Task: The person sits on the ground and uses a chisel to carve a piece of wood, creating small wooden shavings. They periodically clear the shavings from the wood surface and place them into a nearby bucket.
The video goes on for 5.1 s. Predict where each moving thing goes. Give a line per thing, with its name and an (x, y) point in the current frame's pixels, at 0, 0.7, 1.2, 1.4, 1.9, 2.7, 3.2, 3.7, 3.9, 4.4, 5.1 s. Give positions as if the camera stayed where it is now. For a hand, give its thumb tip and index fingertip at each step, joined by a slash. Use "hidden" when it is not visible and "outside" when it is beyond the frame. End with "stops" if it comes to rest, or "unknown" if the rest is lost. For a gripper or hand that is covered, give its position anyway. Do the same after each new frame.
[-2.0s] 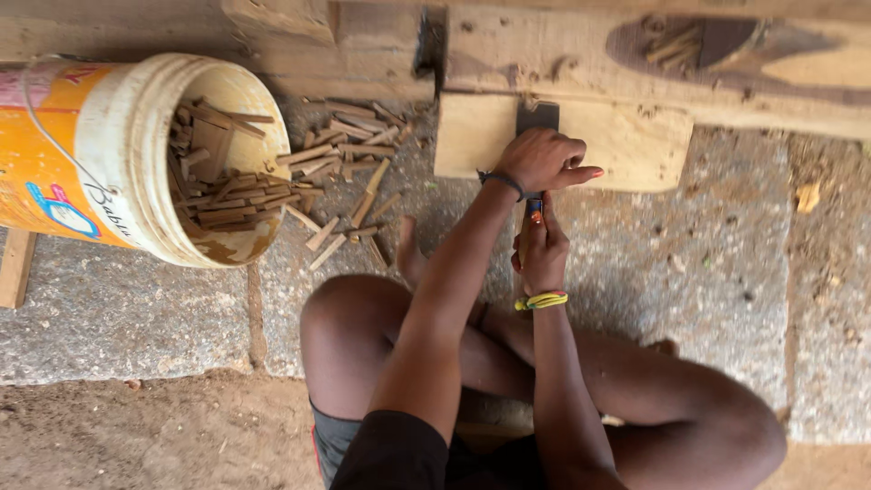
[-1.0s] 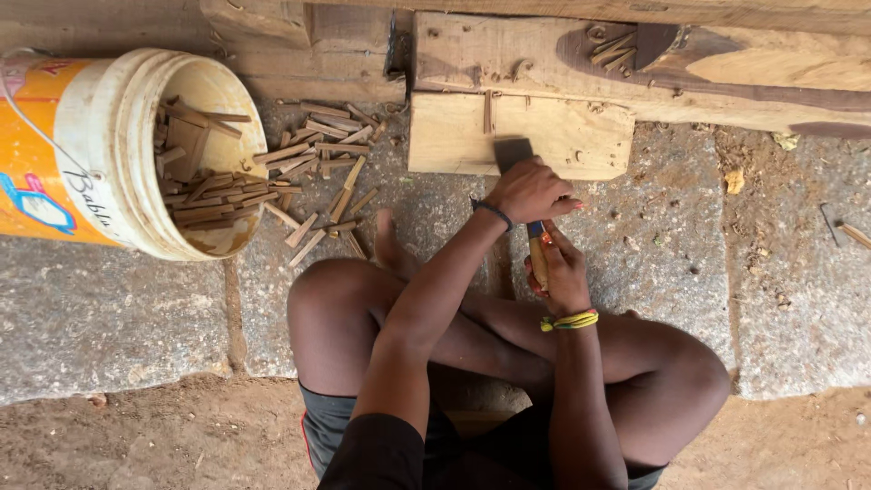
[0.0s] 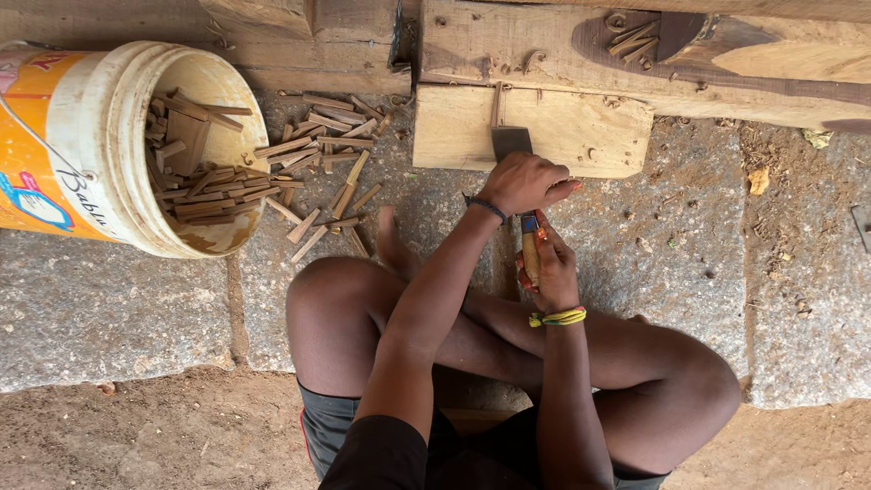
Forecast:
wide-bladed chisel with wooden handle: (524, 204) (526, 201) (517, 196) (517, 191) (512, 181) (508, 159) (592, 209) (571, 206) (569, 207) (558, 209) (527, 204)
left hand: (575, 187)/(556, 186) (575, 177)/(545, 182) (571, 180)/(541, 179) (571, 178)/(544, 175) (567, 174)/(538, 169) (555, 145)/(541, 128) (503, 127)/(490, 92) (510, 139)/(505, 113) (510, 136)/(507, 112) (506, 133)/(505, 94) (583, 197)/(561, 189)
right hand: (540, 232)/(536, 212) (537, 233)/(536, 209) (525, 230)/(528, 204) (523, 225)/(526, 201) (520, 215)/(521, 191) (512, 184)/(516, 163) (587, 238)/(595, 216) (568, 235)/(579, 214) (564, 236)/(578, 214) (558, 238)/(566, 214) (534, 242)/(536, 212)

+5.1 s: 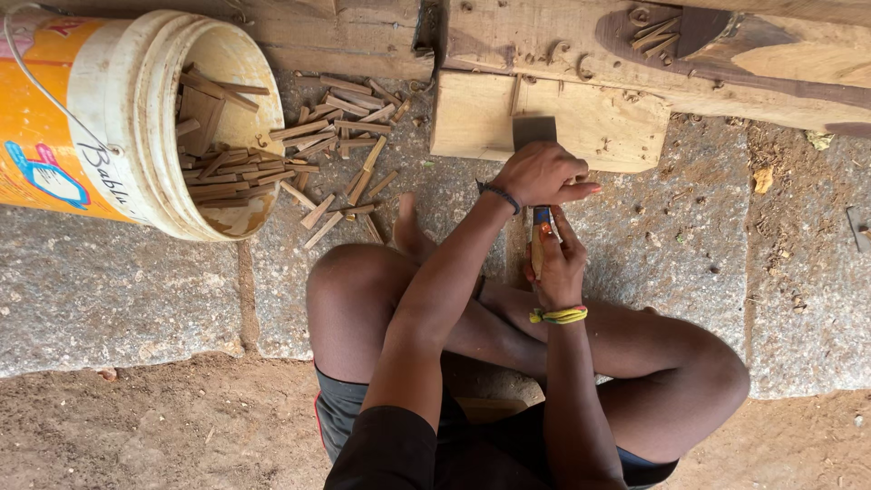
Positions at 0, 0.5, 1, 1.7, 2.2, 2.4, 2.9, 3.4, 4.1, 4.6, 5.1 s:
wide-bladed chisel with wooden handle: (540, 196) (532, 194) (529, 194) (532, 189) (531, 171) (558, 180) (549, 207) (543, 203) (541, 205) (540, 198) (537, 193)
left hand: (596, 190)/(572, 183) (591, 184)/(564, 177) (589, 177)/(563, 172) (594, 173)/(568, 168) (591, 156)/(572, 141) (616, 177)/(595, 166) (605, 186)/(575, 189) (601, 176)/(573, 181) (594, 171)/(566, 179) (594, 167)/(570, 171) (593, 163)/(570, 165)
right hand: (548, 233)/(549, 204) (540, 227)/(542, 203) (526, 225)/(535, 200) (529, 219)/(539, 197) (534, 203)/(540, 181) (558, 217)/(570, 190) (555, 240)/(555, 213) (551, 237)/(551, 208) (549, 237)/(551, 209) (542, 230)/(548, 205) (537, 224)/(545, 200)

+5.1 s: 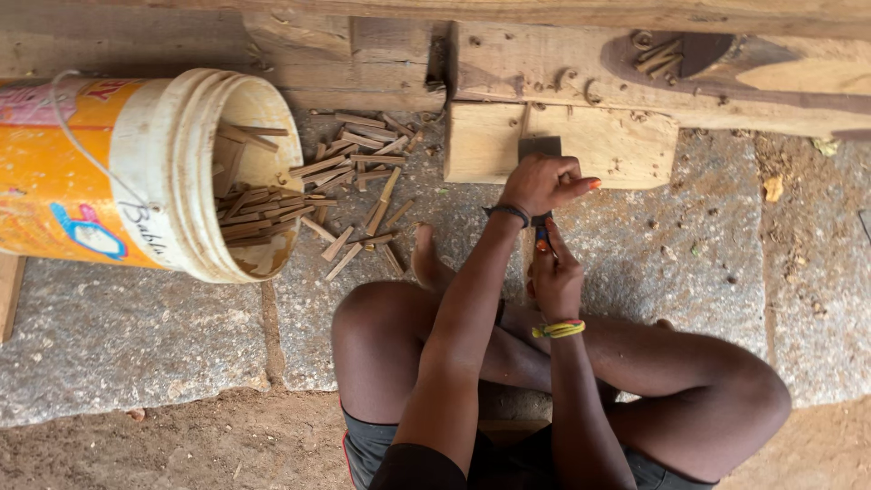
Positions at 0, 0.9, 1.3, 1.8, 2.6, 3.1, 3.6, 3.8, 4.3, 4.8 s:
wide-bladed chisel with wooden handle: (542, 215) (543, 196) (543, 187) (551, 222) (541, 228) (541, 220) (536, 216) (537, 211) (536, 205) (537, 203)
left hand: (595, 183)/(572, 186) (598, 165)/(571, 170) (605, 159)/(570, 161) (608, 193)/(581, 198) (592, 192)/(567, 199) (591, 186)/(566, 193) (591, 182)/(566, 187) (592, 179)/(565, 183) (596, 171)/(569, 177) (595, 169)/(567, 176)
right hand: (544, 246)/(550, 221) (543, 227)/(547, 203) (547, 213)/(548, 191) (560, 257)/(557, 227) (550, 257)/(550, 231) (550, 253)/(549, 228) (541, 247)/(541, 222) (540, 243)/(542, 218) (540, 234)/(542, 208) (539, 232)/(539, 208)

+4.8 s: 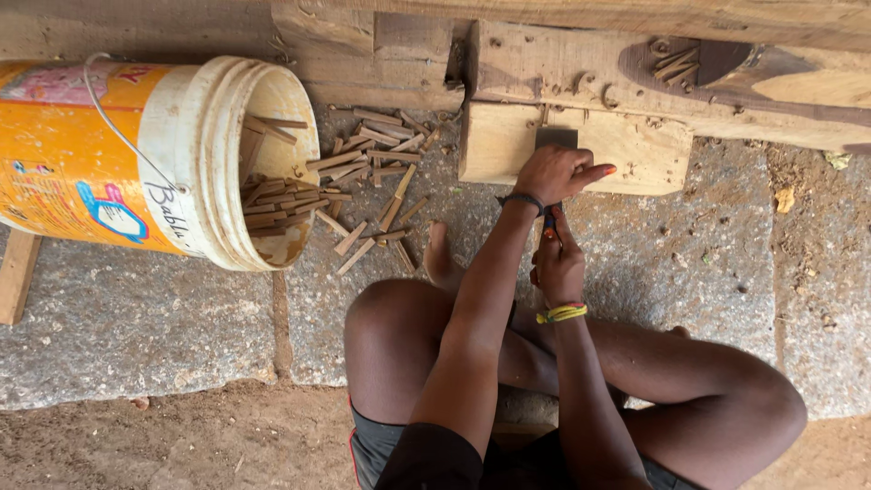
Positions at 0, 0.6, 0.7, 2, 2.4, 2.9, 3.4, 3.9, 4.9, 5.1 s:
wide-bladed chisel with wooden handle: (550, 204) (557, 196) (555, 188) (602, 235) (603, 231) (601, 232) (571, 232) (562, 230) stops
small thin wooden peg: (544, 117) (544, 117) (545, 119) (553, 140) (547, 135) (546, 129) (559, 136) stops
left hand: (609, 172)/(580, 178) (616, 158)/(585, 167) (619, 156)/(584, 161) (545, 170)/(544, 146) (546, 161)/(545, 139) (540, 155)/(530, 117) (614, 213)/(605, 185) (611, 213)/(587, 205) (605, 210)/(583, 202) (602, 210)/(579, 203)
right hand: (552, 233)/(552, 209) (554, 219)/(556, 196) (555, 214)/(555, 190) (589, 259)/(603, 240) (590, 263)/(610, 236) (600, 263)/(606, 239) (582, 267)/(581, 241) (576, 263)/(570, 237) stops

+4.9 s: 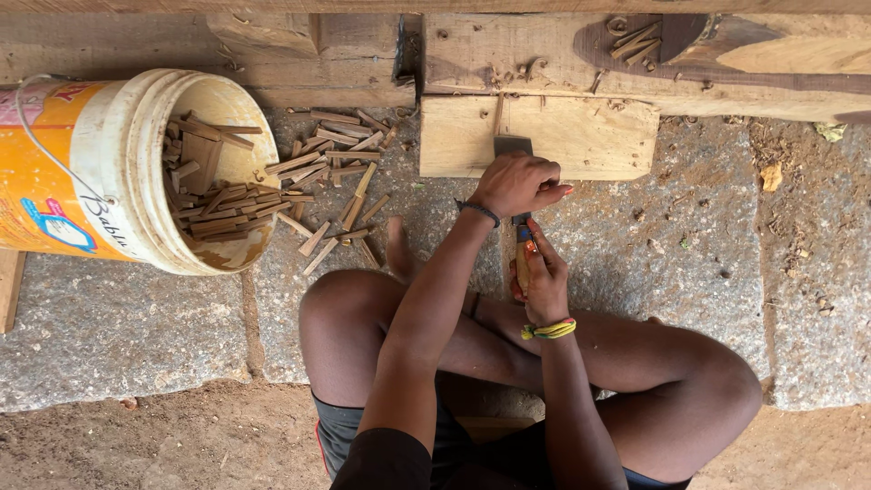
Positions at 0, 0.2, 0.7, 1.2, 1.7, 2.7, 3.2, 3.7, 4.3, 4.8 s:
wide-bladed chisel with wooden handle: (520, 214) (520, 213) (518, 214) (518, 213) (516, 211) (515, 175) (527, 171) (537, 217) (522, 214) (524, 210)
left hand: (567, 191)/(547, 184) (566, 191)/(544, 185) (567, 191)/(545, 183) (568, 188)/(545, 183) (557, 166)/(544, 175) (561, 133)/(546, 136) (585, 162)/(563, 162) (591, 199)/(569, 195) (576, 189)/(550, 193) (573, 181)/(545, 186)
right hand: (531, 248)/(528, 220) (530, 249)/(528, 220) (531, 246)/(529, 220) (529, 244)/(527, 219) (522, 243)/(522, 218) (515, 202)/(516, 179) (538, 201)/(530, 187) (549, 252)/(545, 224) (536, 246)/(530, 220) (539, 245)/(533, 217)

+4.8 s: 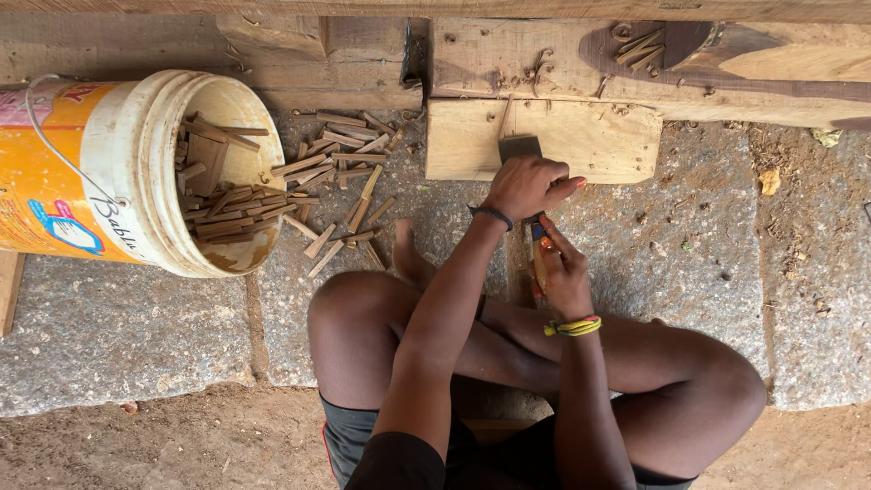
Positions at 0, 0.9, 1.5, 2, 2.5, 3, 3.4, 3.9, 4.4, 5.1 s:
wide-bladed chisel with wooden handle: (532, 212) (522, 214) (526, 211) (525, 205) (525, 198) (525, 193) (526, 183) (528, 172) (582, 181) (573, 207)
left hand: (581, 183)/(553, 189) (572, 175)/(546, 180) (575, 174)/(548, 179) (578, 167)/(553, 172) (577, 163)/(556, 165) (578, 158)/(558, 161) (581, 147)/(558, 152) (579, 142)/(559, 144) (499, 130)/(483, 108) (508, 147)/(506, 126)
right hand: (548, 246)/(542, 219) (528, 242)/(529, 219) (530, 241)/(531, 217) (530, 233)/(529, 210) (530, 227)/(531, 203) (530, 220)/(531, 196) (530, 208)/(532, 184) (528, 197)/(532, 176) (584, 213)/(588, 187) (575, 235)/(578, 211)

